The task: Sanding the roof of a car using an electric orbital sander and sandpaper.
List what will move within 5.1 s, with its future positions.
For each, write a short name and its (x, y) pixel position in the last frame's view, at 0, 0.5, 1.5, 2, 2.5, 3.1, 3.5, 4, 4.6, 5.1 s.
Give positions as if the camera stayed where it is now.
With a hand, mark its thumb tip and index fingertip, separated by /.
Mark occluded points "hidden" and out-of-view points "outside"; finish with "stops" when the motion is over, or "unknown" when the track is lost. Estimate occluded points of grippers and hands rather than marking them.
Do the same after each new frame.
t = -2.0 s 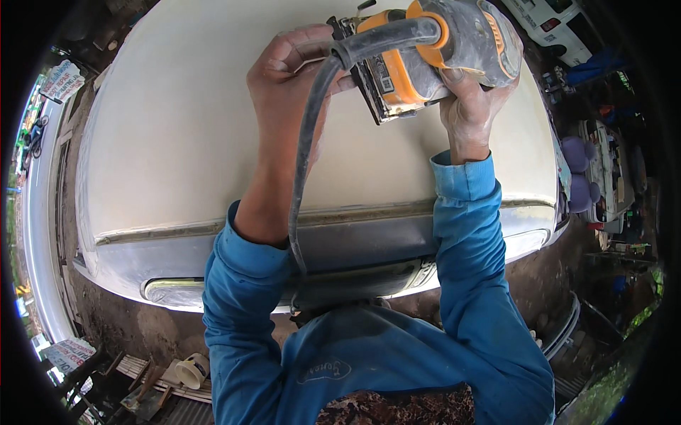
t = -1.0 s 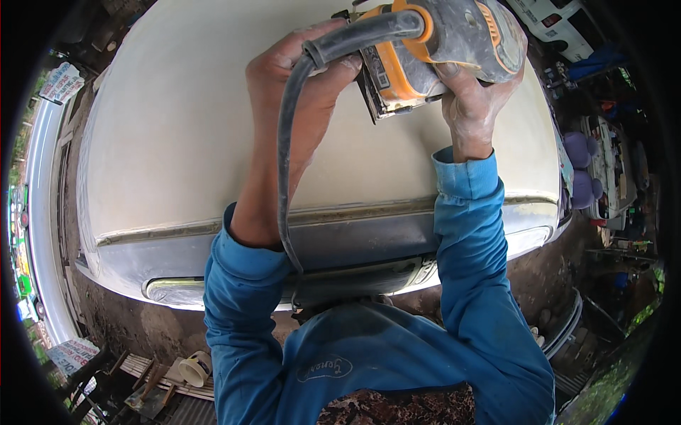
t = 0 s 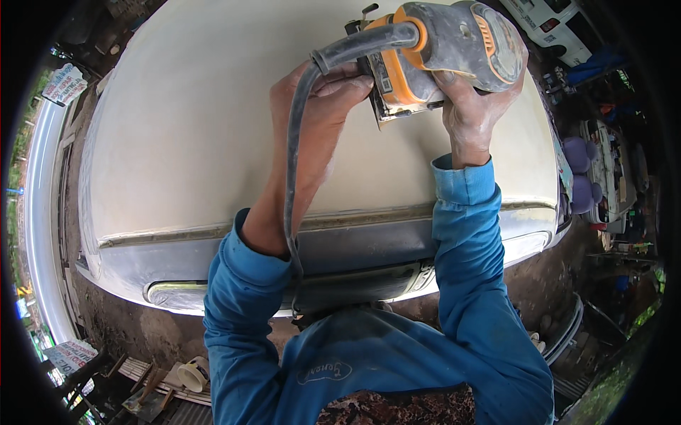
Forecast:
left hand: (361, 82)/(354, 51) (363, 83)/(356, 48) (358, 77)/(355, 54) (358, 80)/(353, 70) (368, 89)/(356, 53) (369, 79)/(368, 70) (366, 80)/(364, 66) (368, 91)/(373, 63) (367, 99)/(377, 71) (364, 85)/(364, 95)
right hand: (438, 71)/(493, 28) (440, 68)/(495, 27) (417, 74)/(487, 24) (420, 72)/(487, 22) (420, 69)/(490, 23) (419, 62)/(491, 25) (417, 63)/(488, 23) (421, 54)/(495, 25) (413, 63)/(493, 28) (418, 77)/(493, 34)

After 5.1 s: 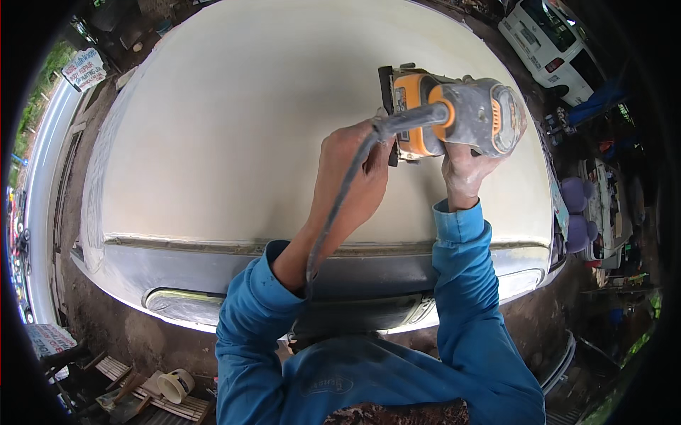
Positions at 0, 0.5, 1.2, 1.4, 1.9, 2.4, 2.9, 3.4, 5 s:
orange and gray electric sander: (449, 115) (446, 117) (426, 114) (437, 118) (431, 114) (420, 109) (419, 113) (426, 115) (368, 132)
left hand: (388, 133)/(386, 141) (390, 117)/(396, 109) (361, 119)/(354, 81) (366, 124)/(365, 83) (388, 134)/(360, 75) (398, 165)/(348, 74) (403, 151)/(347, 68) (426, 142)/(363, 65) (390, 110)/(381, 72)
right hand: (434, 130)/(501, 93) (460, 129)/(488, 97) (415, 151)/(453, 97) (442, 159)/(471, 89) (411, 143)/(460, 85) (392, 138)/(418, 107) (379, 145)/(448, 89) (382, 149)/(462, 93) (444, 94)/(448, 71)

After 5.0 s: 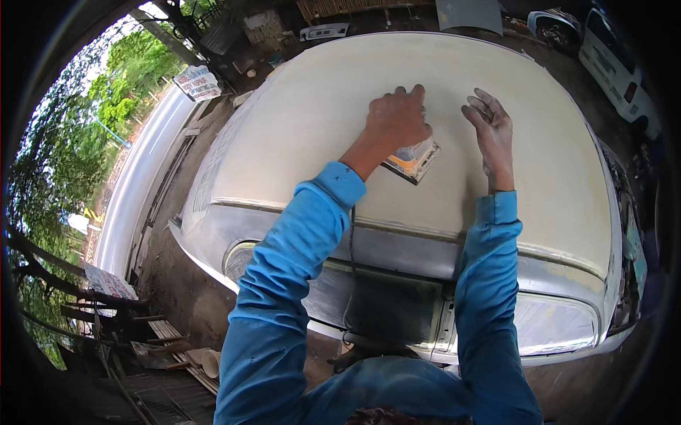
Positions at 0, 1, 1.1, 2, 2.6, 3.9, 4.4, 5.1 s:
orange and gray electric sander: (411, 146) (268, 151) (262, 153) (360, 167) (300, 164) (354, 168) (362, 137) (298, 82)
left hand: (425, 127)/(418, 100) (269, 133)/(257, 122) (262, 135)/(251, 126) (369, 142)/(365, 126) (302, 139)/(299, 129) (360, 131)/(351, 98) (258, 151)/(255, 142) (235, 180)/(232, 172)
right hand: (464, 110)/(474, 93) (460, 107)/(464, 98) (457, 107)/(462, 98) (433, 110)/(440, 99) (443, 138)/(448, 121) (333, 187)/(369, 128) (352, 138)/(366, 94) (285, 83)/(295, 61)

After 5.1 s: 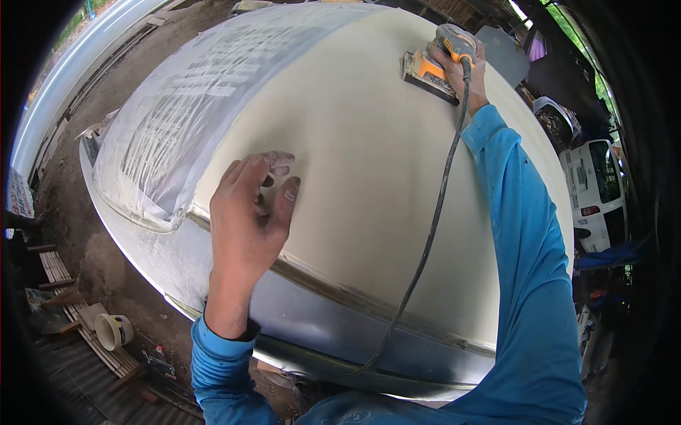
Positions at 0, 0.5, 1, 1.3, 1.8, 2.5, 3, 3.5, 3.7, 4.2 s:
orange and gray electric sander: (441, 64) (376, 21) (374, 18) (366, 23) (356, 29) (318, 53) (272, 92) (218, 157) (255, 135) (337, 49)
left hand: (287, 183)/(285, 162) (298, 219)/(298, 184) (297, 225)/(300, 184) (300, 224)/(301, 183) (327, 251)/(324, 213) (339, 280)/(349, 210) (264, 292)/(196, 191) (135, 109)/(154, 48) (318, 48)/(317, 8) (393, 18)/(362, 17)
right hand: (428, 50)/(458, 38) (371, 8)/outside (357, 1)/outside (355, 6)/outside (342, 15)/outside (298, 50)/outside (258, 100)/(281, 25) (212, 176)/(203, 82) (262, 147)/(256, 71) (411, 81)/(413, 48)

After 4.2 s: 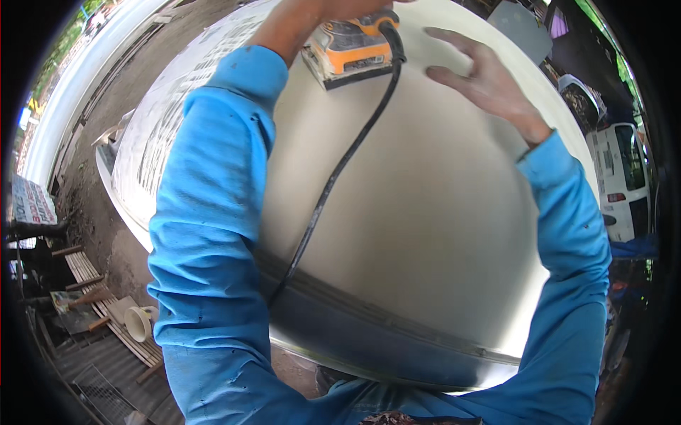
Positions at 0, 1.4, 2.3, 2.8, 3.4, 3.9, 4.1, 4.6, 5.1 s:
orange and gray electric sander: (351, 40) (284, 87) (384, 8) (336, 45) (273, 131) (364, 51) (338, 38) (352, 52) (371, 30)
left hand: (410, 3)/(376, 3) (314, 15)/(275, 35) outside (349, 8)/(374, 3) (274, 81)/(283, 41) (399, 20)/(384, 10) (370, 2)/outside (392, 34)/outside (389, 10)/outside
right hand: (436, 73)/(435, 34) (562, 181)/(563, 166) (563, 186)/(564, 169) (562, 182)/(564, 168) (560, 181)/(564, 166) unknown

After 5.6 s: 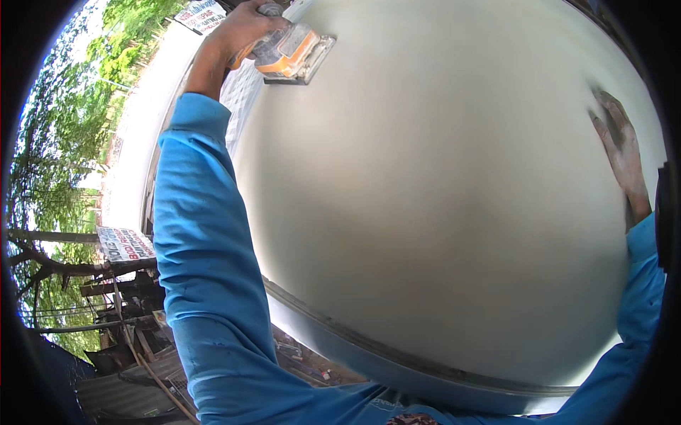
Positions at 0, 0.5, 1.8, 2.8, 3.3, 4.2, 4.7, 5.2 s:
orange and gray electric sander: (285, 48) (312, 18) (236, 251) (313, 18) (300, 44) (241, 177) (237, 109) (234, 120)
left hand: (287, 25)/(282, 10) outside (227, 246)/(210, 212) (327, 4)/outside (314, 22)/(308, 6) (230, 157)/(218, 131) (241, 79)/(226, 70) (231, 92)/(217, 91)

